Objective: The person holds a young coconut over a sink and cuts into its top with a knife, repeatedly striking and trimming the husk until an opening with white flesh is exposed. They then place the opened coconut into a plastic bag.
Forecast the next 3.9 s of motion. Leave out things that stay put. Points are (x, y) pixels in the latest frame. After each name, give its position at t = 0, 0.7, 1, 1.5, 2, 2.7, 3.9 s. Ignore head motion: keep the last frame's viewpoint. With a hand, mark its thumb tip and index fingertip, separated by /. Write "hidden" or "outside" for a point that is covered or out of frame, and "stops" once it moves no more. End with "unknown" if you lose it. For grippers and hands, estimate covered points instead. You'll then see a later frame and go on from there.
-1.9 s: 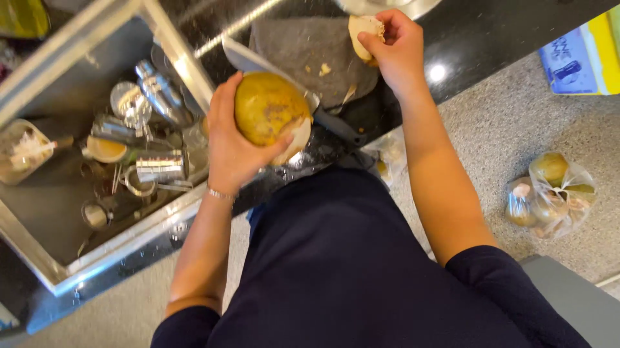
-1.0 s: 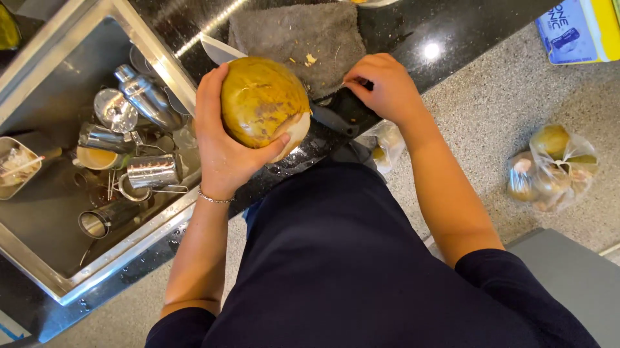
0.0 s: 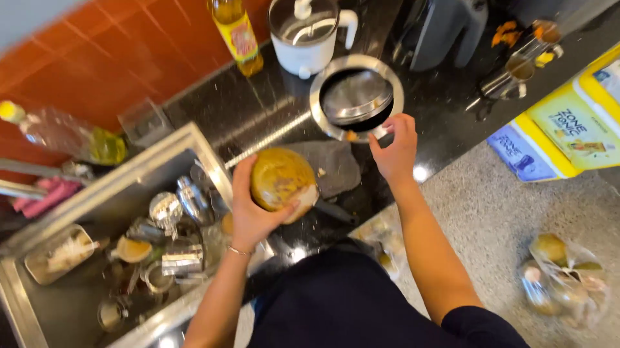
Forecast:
green young coconut: (283, 183) (270, 180) (297, 188) (312, 178) (314, 177) (314, 173) (317, 165)
large black-handled knife: hidden (357, 156) (366, 164) (348, 165) (331, 160) (333, 161) (344, 161)
round steel swing lid: (356, 96) (366, 119) (366, 119) hidden hidden hidden hidden
left hand: (292, 202)/(254, 156) (280, 212)/(277, 165) (281, 227)/(327, 202) (329, 202)/(304, 163) (327, 190)/(307, 163) (329, 186)/(309, 162) (321, 167)/(308, 144)
right hand: (370, 135)/(385, 125) (366, 197)/(372, 182) (369, 207)/(370, 199) (357, 207)/(361, 197) (346, 205)/(352, 199) (344, 203)/(351, 197) (347, 199)/(354, 193)

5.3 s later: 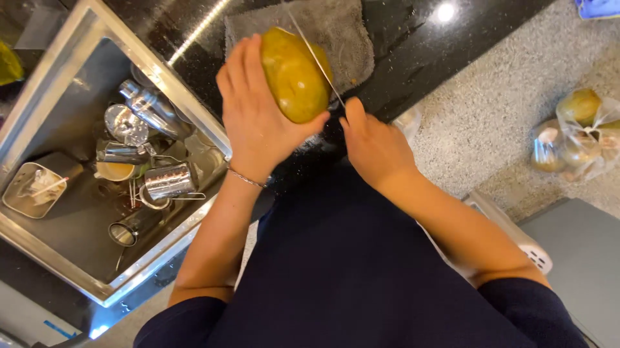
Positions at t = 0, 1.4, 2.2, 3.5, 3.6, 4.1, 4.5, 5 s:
green young coconut: (291, 77) (284, 82) (295, 87) (259, 87) (261, 87) (260, 85) (256, 84) (248, 87)
large black-handled knife: (321, 68) (306, 74) (325, 69) (319, 71) (318, 66) (338, 54) (303, 58) (313, 51)
left hand: (325, 113)/(258, 38) (317, 123)/(254, 41) (334, 120)/(289, 52) (287, 128)/(228, 58) (287, 129)/(232, 59) (289, 124)/(233, 56) (287, 125)/(231, 56) (275, 127)/(205, 60)
right hand: (343, 123)/(354, 116) (341, 130)/(353, 125) (349, 125)/(359, 110) (354, 127)/(364, 113) (348, 124)/(357, 112) (353, 112)/(365, 101) (329, 109)/(338, 101) (322, 82)/(317, 70)

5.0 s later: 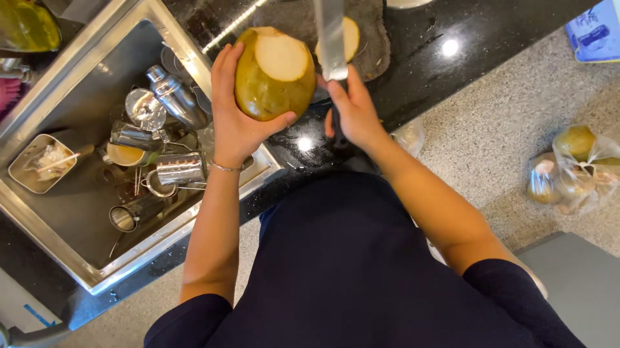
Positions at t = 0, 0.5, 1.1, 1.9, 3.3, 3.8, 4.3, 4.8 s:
green young coconut: (273, 74) (305, 81) (305, 79) (312, 83) (313, 88) (312, 97) (290, 96) (293, 89)
large black-handled knife: (332, 53) (345, 53) (332, 73) (335, 83) (338, 70) (344, 72) (344, 63) (324, 69)
oval coconut husk slice: hidden hidden hidden hidden hidden (361, 78) (354, 52) (354, 52)
left hand: (293, 114)/(239, 46) (328, 113)/(286, 51) (331, 104)/(296, 60) (333, 102)/(307, 65) (335, 107)/(312, 67) (322, 110)/(298, 70) (293, 120)/(269, 75) (323, 115)/(281, 75)
right hand: (337, 81)/(334, 71) (361, 114)/(362, 109) (359, 135)/(369, 126) (364, 140)/(372, 131) (358, 116)/(366, 102) (360, 110)/(371, 85) (363, 110)/(364, 97) (350, 123)/(358, 111)

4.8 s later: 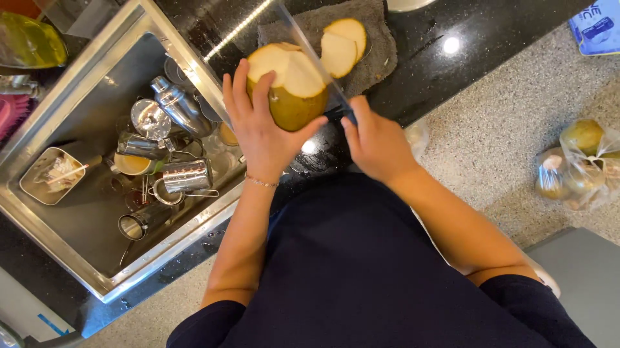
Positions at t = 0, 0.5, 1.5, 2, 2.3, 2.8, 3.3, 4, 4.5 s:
green young coconut: (286, 86) (282, 82) (292, 92) (286, 76) (283, 70) (294, 74) (288, 70) (291, 67) (299, 78)
large black-handled knife: (318, 66) (302, 71) (320, 70) (325, 86) (318, 66) (321, 56) (321, 56) (329, 65) (318, 55)
left hand: (317, 112)/(273, 73) (314, 105)/(273, 68) (313, 97)/(279, 58) (304, 78)/(274, 49) (305, 75)/(278, 46) (323, 95)/(282, 46) (322, 104)/(282, 40) (321, 102)/(282, 39) (320, 103)/(275, 35)
right hand: (345, 119)/(353, 107) (337, 129)/(345, 119) (340, 120)/(349, 108) (359, 149)/(369, 141) (337, 111)/(348, 104) (343, 106)/(353, 90) (341, 110)/(353, 100) (346, 111)/(356, 102) (338, 98)/(345, 88)

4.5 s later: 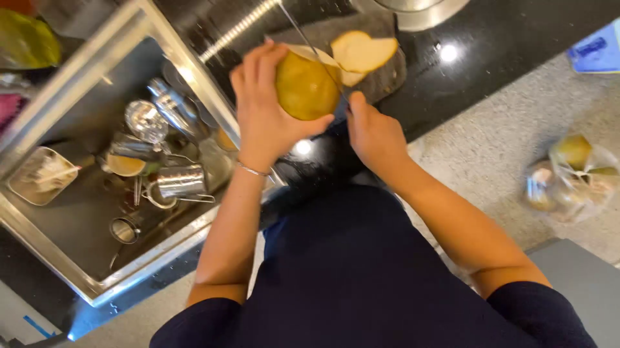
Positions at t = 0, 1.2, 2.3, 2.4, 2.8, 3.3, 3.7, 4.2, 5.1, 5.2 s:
green young coconut: (301, 84) (304, 87) (289, 95) (292, 94) (287, 93) (287, 90) (300, 105) (303, 101) (303, 94) (306, 101)
large black-handled knife: (320, 60) (332, 76) (342, 74) (338, 76) (320, 77) (315, 71) (330, 81) (335, 82) (335, 91) (333, 91)
left hand: (322, 110)/(277, 40) (328, 123)/(287, 63) (306, 126)/(262, 61) (313, 126)/(266, 59) (321, 116)/(273, 60) (316, 116)/(282, 62) (320, 116)/(284, 64) (330, 121)/(297, 84) (333, 118)/(301, 78) (332, 117)/(301, 77)
right hand: (340, 104)/(347, 94) (353, 125)/(364, 105) (366, 136)/(375, 115) (359, 138)/(363, 120) (343, 128)/(349, 111) (349, 129)/(350, 112) (355, 136)/(363, 118) (357, 148)/(367, 135) (364, 146)/(371, 139) (365, 154)/(371, 144)

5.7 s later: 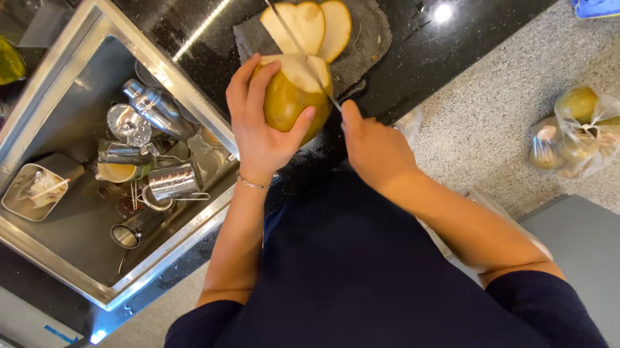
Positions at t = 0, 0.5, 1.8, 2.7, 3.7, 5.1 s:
green young coconut: (289, 97) (288, 81) (261, 54) (266, 55) (274, 51) (272, 114)
large black-handled knife: (310, 64) (325, 76) (309, 51) (338, 62) (312, 33) (325, 45)
left hand: (312, 109)/(278, 65) (304, 89)/(267, 46) (280, 50)/(223, 2) (301, 89)/(213, 46) (303, 44)/outside (298, 152)/(234, 102)
right hand: (345, 128)/(351, 118) (363, 140)/(372, 134) (342, 103)/(360, 98) (353, 114)/(369, 100) (330, 86)/(347, 72) (328, 103)/(331, 106)

